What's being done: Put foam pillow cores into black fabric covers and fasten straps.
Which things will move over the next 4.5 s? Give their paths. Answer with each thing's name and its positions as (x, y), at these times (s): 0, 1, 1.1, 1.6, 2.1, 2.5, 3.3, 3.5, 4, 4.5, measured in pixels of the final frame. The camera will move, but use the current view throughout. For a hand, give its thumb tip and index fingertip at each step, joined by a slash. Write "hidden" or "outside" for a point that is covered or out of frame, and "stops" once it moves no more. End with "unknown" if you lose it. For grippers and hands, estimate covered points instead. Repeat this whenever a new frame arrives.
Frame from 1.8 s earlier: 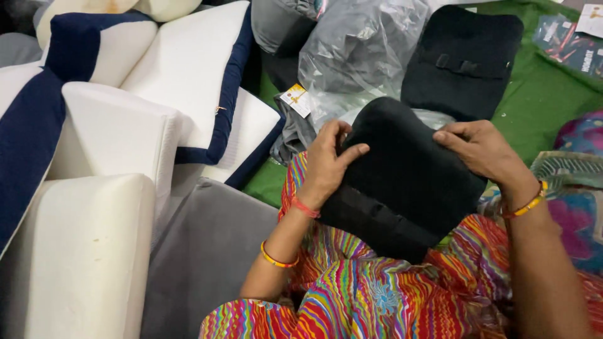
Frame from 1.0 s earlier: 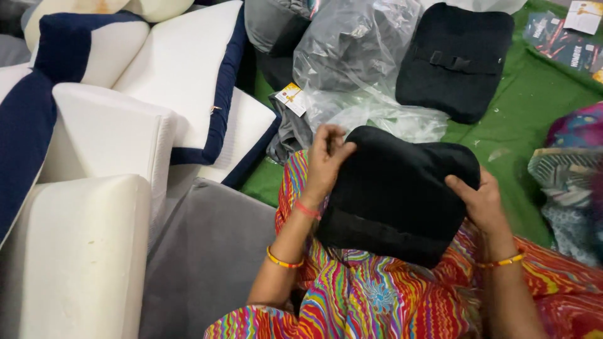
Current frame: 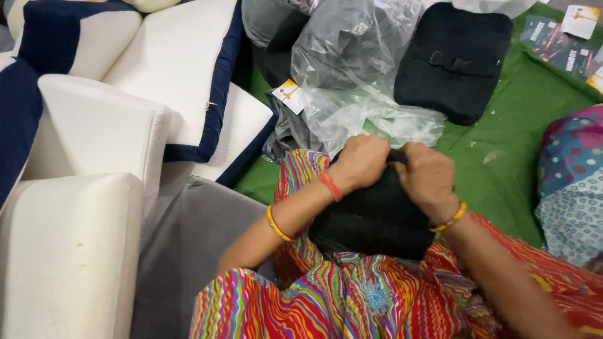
black pillow with buckle strap: (375, 212) (384, 205) (389, 208) (382, 216) (389, 216) (389, 207) (397, 219) (389, 217) (396, 213) (383, 198)
left hand: (382, 160)/(377, 155) (355, 140)/(359, 145) (362, 144)/(365, 150) (360, 151)/(355, 155) (364, 146)/(358, 152) (354, 148)/(351, 154) (401, 176)/(402, 158) (392, 170)/(394, 156) (391, 172)/(390, 159) (342, 137)/(354, 136)
right hand: (392, 169)/(403, 157) (393, 165)/(399, 152) (394, 168)/(392, 158) (378, 167)/(383, 152) (368, 165)/(371, 152) (415, 185)/(419, 163) (407, 196)/(409, 181) (395, 184)/(400, 163) (433, 184)/(436, 164) (466, 179)/(440, 175)

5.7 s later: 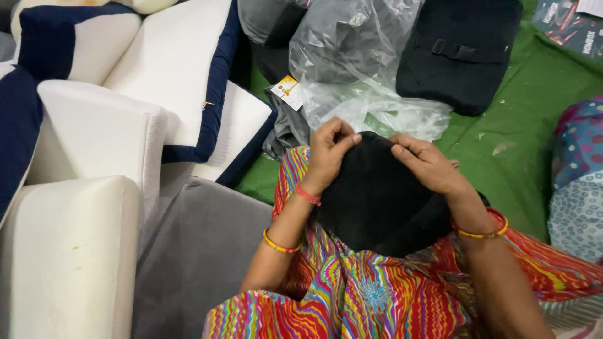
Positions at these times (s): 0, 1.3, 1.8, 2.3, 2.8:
black pillow with buckle strap: (386, 198) (357, 178) (360, 176) (358, 181) (352, 181)
left hand: (358, 135)/(350, 139) (282, 125)/(276, 143) (325, 145)/(307, 124) (284, 162)/(280, 158) (359, 186)/(331, 150)
right hand: (394, 150)/(385, 149) (398, 148)/(406, 144) (396, 147)/(400, 144) (398, 149)/(403, 144) (395, 154)/(400, 151)

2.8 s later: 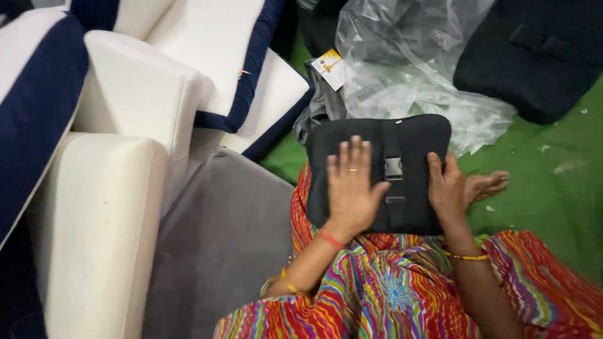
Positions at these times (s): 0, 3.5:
black pillow with buckle strap: (379, 175) outside
left hand: (388, 185)/(365, 143) (284, 65)/(275, 79)
right hand: (433, 155)/(438, 152) outside

